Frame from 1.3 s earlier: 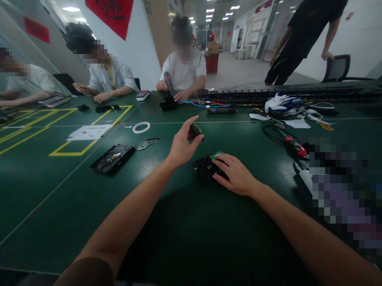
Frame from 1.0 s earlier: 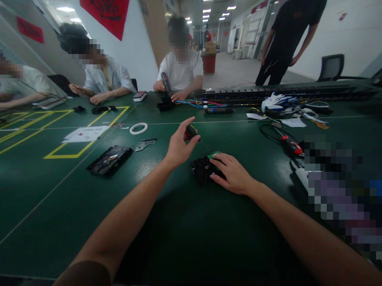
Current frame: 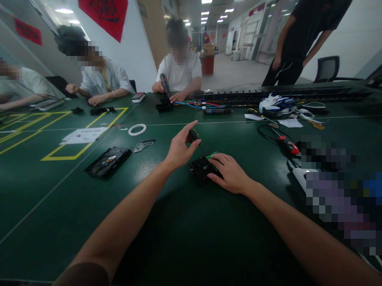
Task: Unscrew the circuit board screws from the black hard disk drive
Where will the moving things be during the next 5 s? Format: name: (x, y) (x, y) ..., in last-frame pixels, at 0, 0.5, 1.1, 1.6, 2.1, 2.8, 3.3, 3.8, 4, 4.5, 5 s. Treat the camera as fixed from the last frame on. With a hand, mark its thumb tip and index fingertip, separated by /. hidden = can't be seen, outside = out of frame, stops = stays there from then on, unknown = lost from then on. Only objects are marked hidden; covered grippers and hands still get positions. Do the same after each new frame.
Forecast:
left hand: (199, 141)/(197, 121) (199, 142)/(198, 121) (201, 142)/(203, 122) (198, 137)/(203, 119) (199, 139)/(204, 120) stops

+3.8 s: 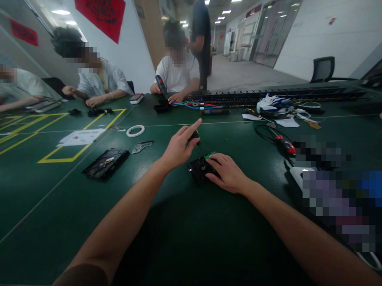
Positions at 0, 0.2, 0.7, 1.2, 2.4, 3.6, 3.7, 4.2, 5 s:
black and yellow screwdriver: (198, 140) (199, 141) (199, 141) (199, 140) (206, 142) stops
left hand: (198, 139)/(202, 119) (199, 140)/(204, 121) (199, 140)/(205, 121) (198, 140)/(204, 121) (214, 133)/(216, 130) (209, 132)/(208, 130) (207, 132)/(210, 126) (211, 129)/(210, 131) (206, 129)/(211, 130)

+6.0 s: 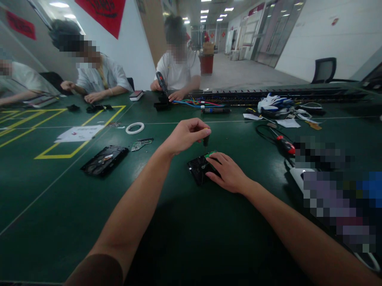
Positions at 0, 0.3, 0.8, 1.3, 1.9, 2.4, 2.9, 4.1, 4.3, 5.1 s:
left hand: (212, 131)/(209, 132) (212, 132)/(212, 129) (215, 134)/(205, 132) (209, 129)/(213, 125) (214, 134)/(213, 133) (211, 129)/(212, 129) (210, 124)/(215, 128) (212, 124)/(208, 130) (206, 120)/(214, 128) (210, 126)/(213, 127)

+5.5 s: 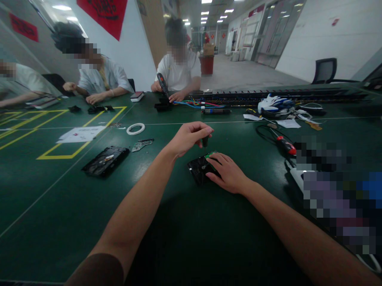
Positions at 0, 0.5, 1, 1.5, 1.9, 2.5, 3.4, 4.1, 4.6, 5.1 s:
left hand: (212, 129)/(212, 133) (211, 126)/(213, 128) (209, 126)/(213, 127) (212, 128)/(206, 129) (208, 125)/(213, 128) (211, 128)/(209, 128) (210, 127)/(206, 128) (212, 130)/(210, 131) (206, 127)/(210, 128) (210, 129)/(209, 131)

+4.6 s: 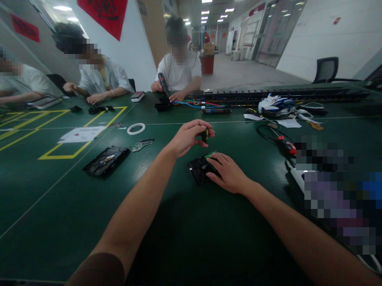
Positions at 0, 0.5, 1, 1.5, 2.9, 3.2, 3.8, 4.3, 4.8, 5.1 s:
left hand: (206, 127)/(210, 128) (210, 129)/(209, 131) (209, 129)/(213, 130) (206, 128)/(210, 129) (209, 130)/(211, 131) (213, 133)/(215, 130) (207, 125)/(209, 129) (208, 127)/(211, 128) stops

